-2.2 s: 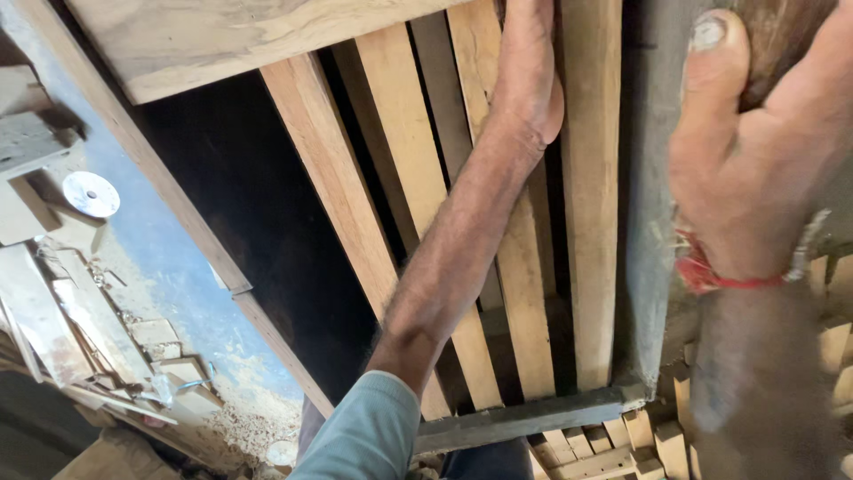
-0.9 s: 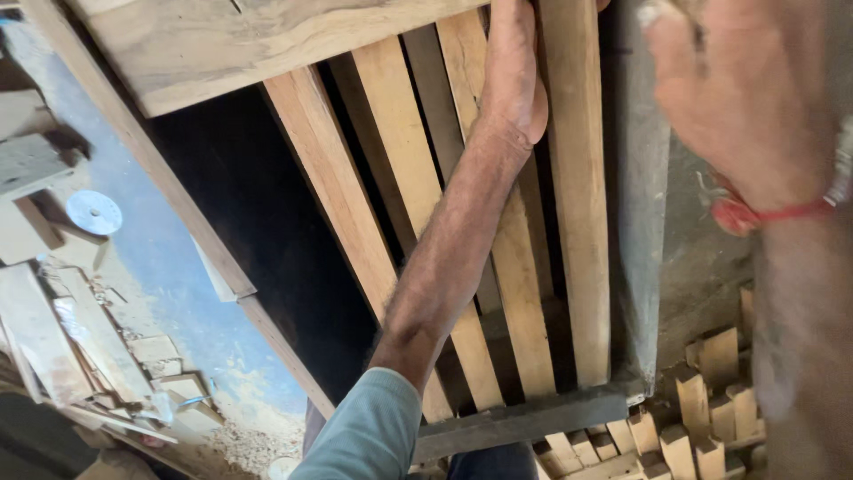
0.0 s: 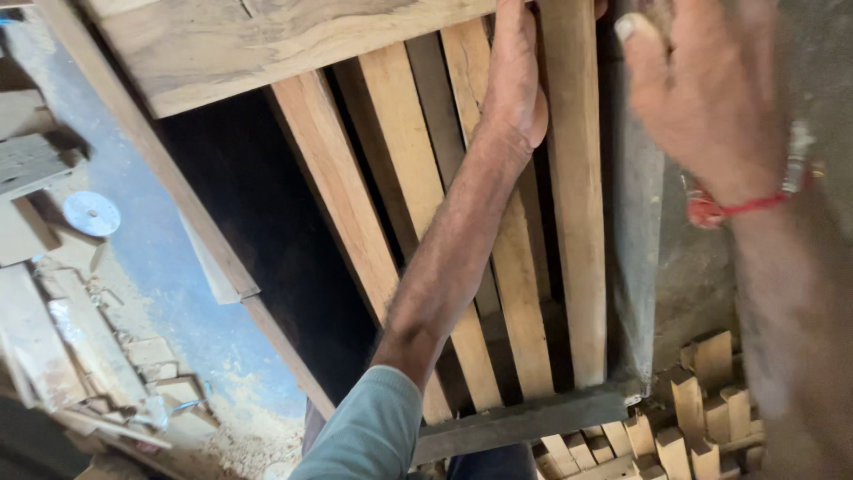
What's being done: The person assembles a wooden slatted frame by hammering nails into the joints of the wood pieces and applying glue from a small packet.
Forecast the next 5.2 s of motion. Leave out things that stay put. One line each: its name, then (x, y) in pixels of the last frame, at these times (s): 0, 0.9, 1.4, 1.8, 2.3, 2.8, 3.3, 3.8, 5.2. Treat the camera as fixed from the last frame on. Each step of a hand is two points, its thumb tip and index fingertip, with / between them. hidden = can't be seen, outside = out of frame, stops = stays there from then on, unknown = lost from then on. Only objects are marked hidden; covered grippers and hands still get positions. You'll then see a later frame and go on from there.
claw hammer with wooden handle: (662, 16) (650, 17) (818, 95) (739, 408) (541, 433) (570, 422) (542, 425) (576, 398) (517, 389)
weathered grey wooden batten: (513, 424) (513, 424) (513, 424) (513, 424) (513, 424) (513, 424) (652, 417) (648, 416) (551, 318)
right hand: (682, 28)/(686, 16) (653, 22)/(674, 29) (723, 108)/(789, 40) (719, 390)/(763, 377) (533, 418)/(545, 403) (563, 416)/(575, 403) (536, 411)/(551, 399) (589, 400)/(604, 368) (514, 378)/(538, 359)

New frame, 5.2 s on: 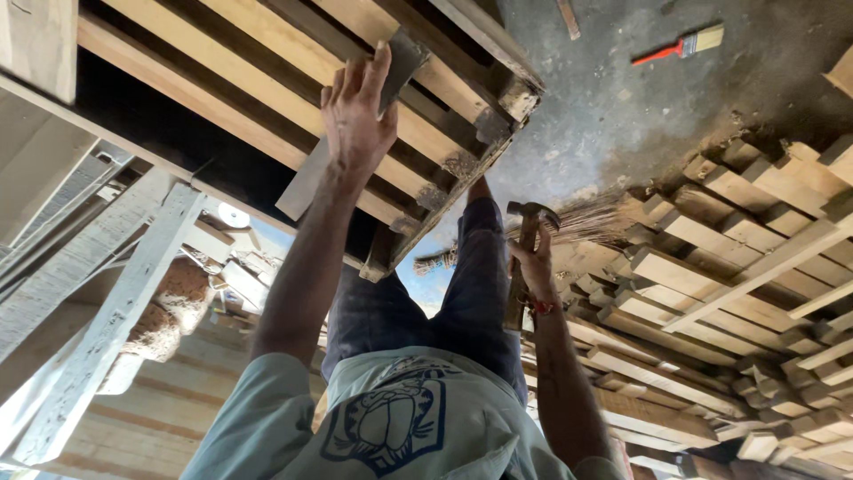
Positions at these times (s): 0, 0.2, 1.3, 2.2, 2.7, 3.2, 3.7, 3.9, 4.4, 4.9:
claw hammer with wooden handle: (524, 253) (521, 250) (440, 298) (427, 330) (484, 286) (502, 254) (522, 239) (522, 230) (534, 187) (530, 167)
small metal nail: hidden hidden hidden hidden hidden hidden hidden (488, 235) (499, 184) (490, 162)
left hand: (387, 93)/(381, 46) (406, 105)/(385, 53) unknown
right hand: (511, 242)/(538, 217) (506, 241)/(529, 218) (420, 279)/(436, 258) (421, 292)/(442, 262) (467, 279)/(472, 275) (476, 252)/(488, 248) (498, 248)/(505, 239) (498, 233)/(506, 225) (508, 184)/(520, 179) (503, 165)/(514, 157)

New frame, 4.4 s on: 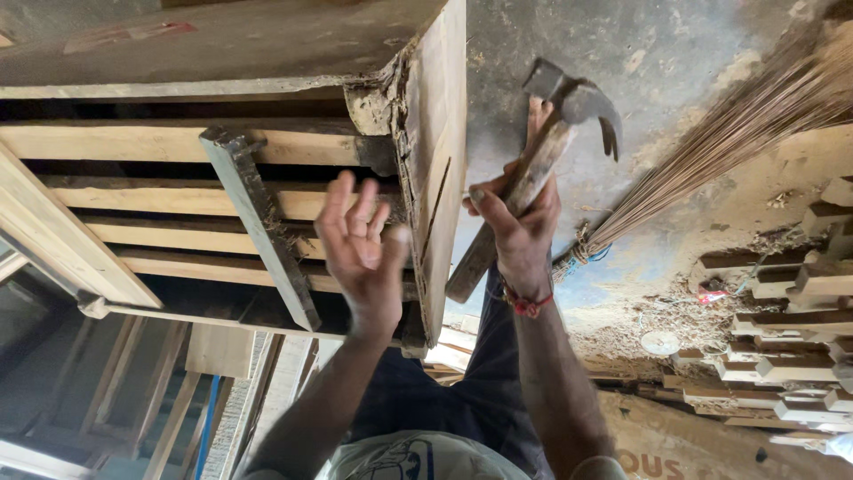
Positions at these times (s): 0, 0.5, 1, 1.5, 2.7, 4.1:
claw hammer with wooden handle: (528, 173) (511, 147) (509, 136) (502, 121) (512, 128) (543, 208)
small metal nail: (467, 197) (446, 174) (444, 166) (435, 150) (446, 147) (450, 143)
left hand: (402, 225)/(361, 190) (367, 138)/(368, 134) (380, 136)/(394, 125) (381, 161)/(379, 143) (431, 134)/(428, 163) (420, 146)/(429, 158)
right hand: (481, 191)/(501, 172) (461, 170)/(485, 144) (463, 156)/(486, 132) (452, 144)/(479, 118) (486, 152)/(489, 134) (540, 224)/(578, 176)

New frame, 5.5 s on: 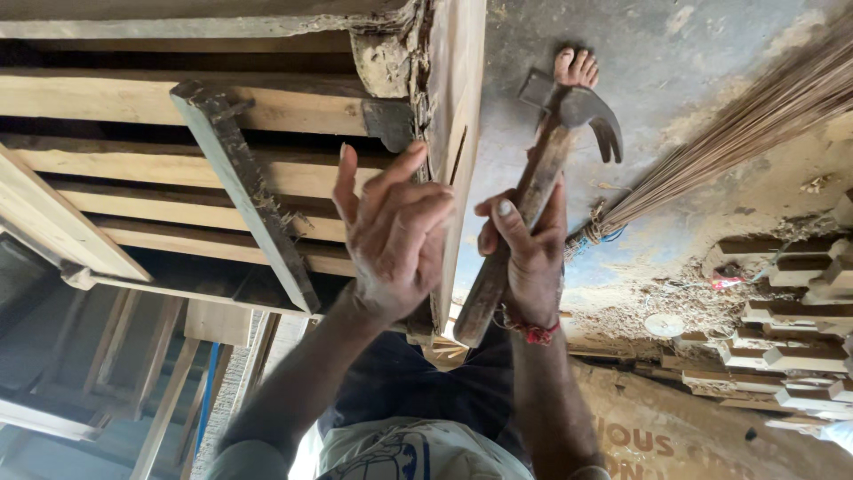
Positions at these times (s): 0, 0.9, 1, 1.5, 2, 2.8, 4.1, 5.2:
claw hammer with wooden handle: (537, 187) (565, 207) (566, 201) (569, 195) (540, 176) (537, 183) (553, 201) (539, 186)
left hand: (451, 199)/(452, 200) (479, 84)/(475, 83) (475, 79)/(469, 76) (456, 85)/(452, 81) (446, 85)/(446, 81) (456, 92)/(453, 83) (327, 66)/(361, 56) (326, 181)/(276, 152)
right hand: (502, 200)/(535, 149) (535, 210)/(557, 198) (536, 209)/(558, 196) (554, 223)/(613, 163) (524, 200)/(578, 135) (519, 206)/(569, 143) (544, 213)/(595, 154) (519, 199)/(578, 135)

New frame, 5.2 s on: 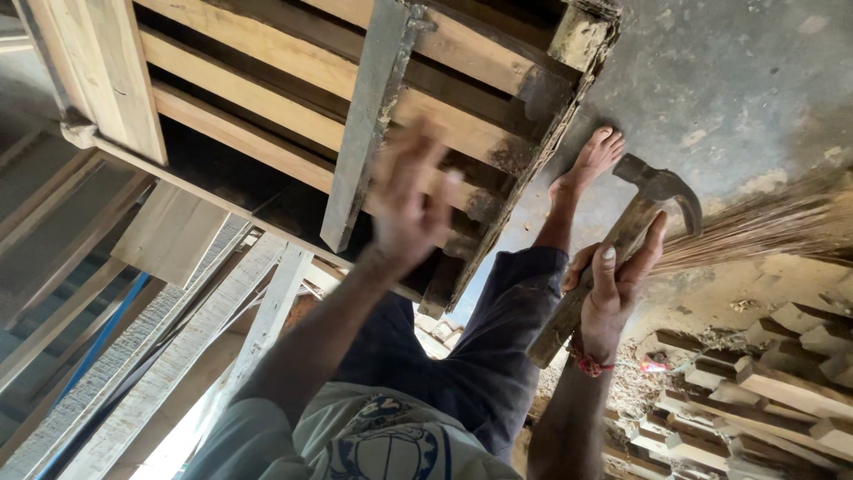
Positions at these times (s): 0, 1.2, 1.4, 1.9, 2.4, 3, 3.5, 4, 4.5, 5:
claw hammer with wooden handle: (621, 243) (624, 250) (623, 245) (625, 239) (639, 219) (636, 214) (651, 224) (623, 201) (646, 224) (648, 252)
weathered grey wooden batten: (369, 123) (376, 101) (390, 93) (394, 108) stops
left hand: (459, 165)/(442, 121) (400, 86)/(369, 24) (408, 88)/(386, 29) (492, 167)/(467, 110) (544, 94)/(554, 99) (552, 88)/(549, 107) (554, 91)/(554, 107) (552, 93)/(549, 108) (554, 91)/(551, 105) (563, 88)/(562, 98)
right hand: (606, 246)/(664, 216) (605, 250)/(663, 222) (604, 249)/(663, 220) (617, 248)/(663, 218) (638, 239)/(673, 198) (627, 234)/(675, 204) (635, 235)/(683, 207) (617, 223)/(655, 193) (626, 237)/(677, 210) (631, 242)/(665, 214)

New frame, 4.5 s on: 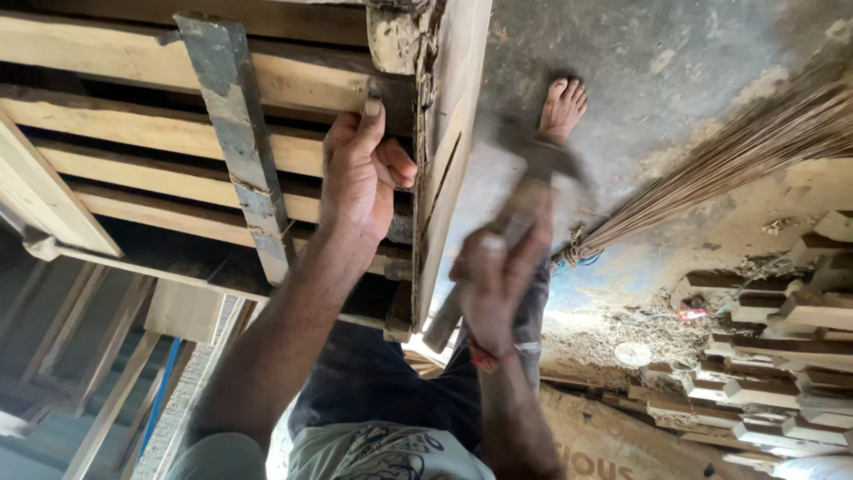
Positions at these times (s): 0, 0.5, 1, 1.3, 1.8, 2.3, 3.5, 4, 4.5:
claw hammer with wooden handle: (513, 213) (524, 242) (476, 200) (484, 196) (488, 200) (552, 216) (372, 318) (307, 291) (246, 283)
left hand: (368, 106)/(382, 115) (370, 104)/(387, 107) (372, 109)/(388, 110) (372, 111)/(385, 115) (384, 111)/(392, 114) (377, 104)/(388, 108) (212, 295)/(213, 283) (297, 379)/(307, 373) (176, 317)/(182, 310)
right hand: (493, 233)/(545, 187) (504, 236)/(533, 195) (470, 226)/(515, 182) (484, 219)/(520, 169) (505, 223)/(515, 186) (536, 222)/(588, 180) (363, 339)/(378, 332) (304, 304)/(318, 290) (249, 303)/(262, 284)

